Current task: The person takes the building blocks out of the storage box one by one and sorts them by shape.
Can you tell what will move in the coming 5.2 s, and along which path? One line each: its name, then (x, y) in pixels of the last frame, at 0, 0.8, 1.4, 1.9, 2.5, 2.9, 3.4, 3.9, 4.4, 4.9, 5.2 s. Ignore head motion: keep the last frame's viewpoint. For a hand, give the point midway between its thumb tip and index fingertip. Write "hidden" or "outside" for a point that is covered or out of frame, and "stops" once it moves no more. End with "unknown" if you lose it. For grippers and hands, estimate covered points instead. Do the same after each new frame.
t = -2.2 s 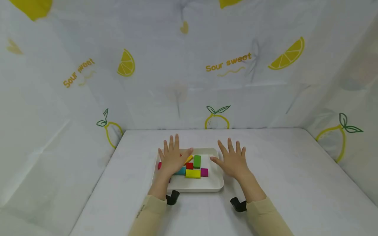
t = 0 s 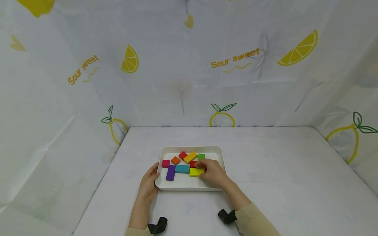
bright yellow rectangular block: (197, 172) (197, 172) (197, 171) (211, 154) (231, 147) (232, 151) (230, 154) stops
right hand: (201, 172) (201, 173) (201, 171) (215, 155) (236, 146) (238, 151) (235, 153) (233, 154) (233, 154) (230, 146) (216, 149)

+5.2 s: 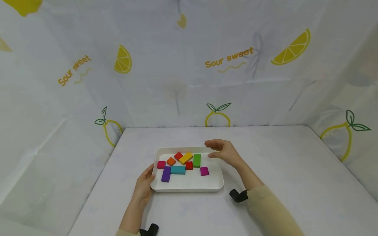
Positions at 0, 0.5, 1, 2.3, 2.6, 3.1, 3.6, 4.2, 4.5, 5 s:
green rectangular block: (197, 161) (197, 161) (197, 161) (197, 160) (197, 160) (196, 160) (197, 159) (210, 146) (224, 144) (238, 148)
right hand: (211, 149) (198, 154) (199, 157) (199, 160) (199, 160) (199, 160) (199, 158) (213, 145) (228, 142) (244, 146)

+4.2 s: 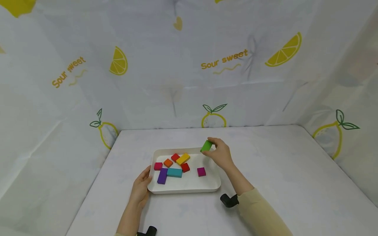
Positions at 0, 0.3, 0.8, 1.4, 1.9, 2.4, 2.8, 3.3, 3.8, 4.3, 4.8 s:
green rectangular block: (207, 146) (220, 144) (234, 148) (237, 150) (235, 153) stops
right hand: (210, 145) (224, 142) (240, 146) (243, 149) (241, 151) (244, 151) (244, 152) (243, 152) (243, 152) (230, 142) (202, 153)

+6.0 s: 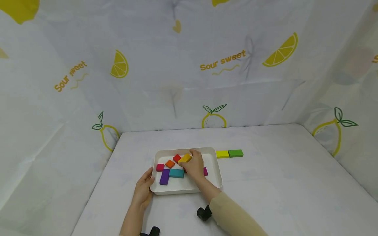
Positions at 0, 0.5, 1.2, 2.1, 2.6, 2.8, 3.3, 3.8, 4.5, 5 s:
orange-yellow rectangular block: (185, 159) (184, 158) (184, 158) (185, 158) (188, 154) (190, 151) (202, 142) (219, 141) (238, 145) (247, 147)
right hand: (189, 157) (188, 158) (188, 158) (189, 158) (192, 153) (193, 150) (205, 141) (224, 141) (244, 143) (254, 147)

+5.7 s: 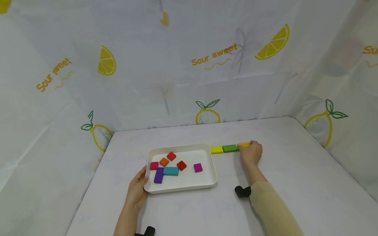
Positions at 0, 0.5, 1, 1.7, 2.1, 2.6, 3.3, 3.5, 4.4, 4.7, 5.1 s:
right hand: (251, 144) (251, 145) (252, 145) (217, 138) (189, 156) (172, 171) (172, 171) (173, 171) (175, 173) stops

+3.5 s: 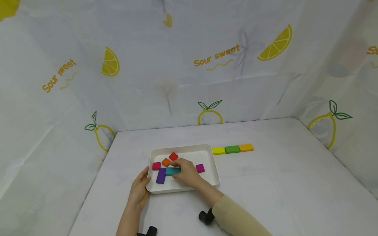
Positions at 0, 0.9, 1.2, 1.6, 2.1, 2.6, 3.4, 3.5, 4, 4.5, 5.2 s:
teal rectangular block: (173, 171) (172, 174) (172, 174) (174, 172) (189, 155) (224, 144) (259, 145) (260, 146) stops
right hand: (175, 171) (177, 173) (177, 173) (178, 171) (195, 156) (230, 145) (266, 145) stops

